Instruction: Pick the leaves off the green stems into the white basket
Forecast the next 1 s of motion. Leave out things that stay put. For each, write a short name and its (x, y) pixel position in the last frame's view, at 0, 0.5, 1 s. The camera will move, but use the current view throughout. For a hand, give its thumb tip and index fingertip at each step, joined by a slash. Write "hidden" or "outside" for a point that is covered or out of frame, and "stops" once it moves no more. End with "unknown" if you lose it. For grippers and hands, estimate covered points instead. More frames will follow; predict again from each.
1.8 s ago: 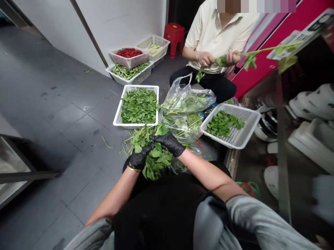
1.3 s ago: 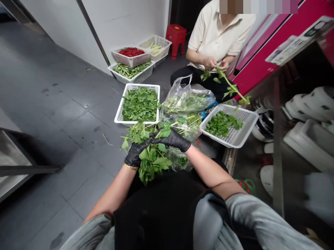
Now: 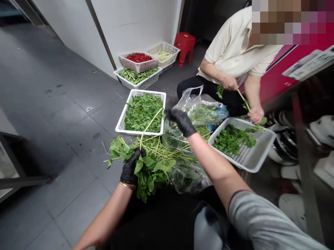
bunch of leafy green stems: (145, 165) (163, 183) (158, 176)
right hand: (168, 111)/(164, 111) (170, 173)/(167, 174) (194, 141)/(188, 148)

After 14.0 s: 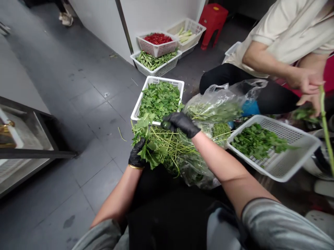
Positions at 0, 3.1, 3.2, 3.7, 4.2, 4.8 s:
bunch of leafy green stems: hidden (172, 164) (174, 164) (181, 168) (169, 160) (167, 163)
right hand: (162, 115)/(163, 120) (173, 151)/(172, 148) (181, 144)/(182, 144) (171, 164)/(175, 167) (170, 153)/(167, 155) (168, 158)/(172, 163)

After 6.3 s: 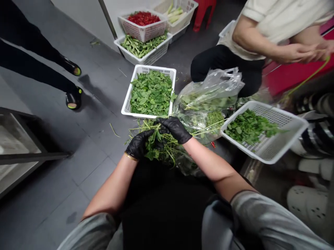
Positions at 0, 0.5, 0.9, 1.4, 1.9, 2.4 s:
bunch of leafy green stems: (156, 138) (163, 151) (144, 151) (154, 136) (163, 147) hidden
left hand: (155, 134)/(160, 135) (170, 149)/(169, 145) (155, 146)/(155, 149) (154, 135)/(152, 127) (151, 138)/(155, 141) (143, 114)/(151, 114)
right hand: (157, 124)/(161, 132) (165, 136)/(167, 138) (203, 103)/(201, 107) (148, 132)/(152, 134) (167, 132)/(169, 136) (152, 89)/(154, 80)

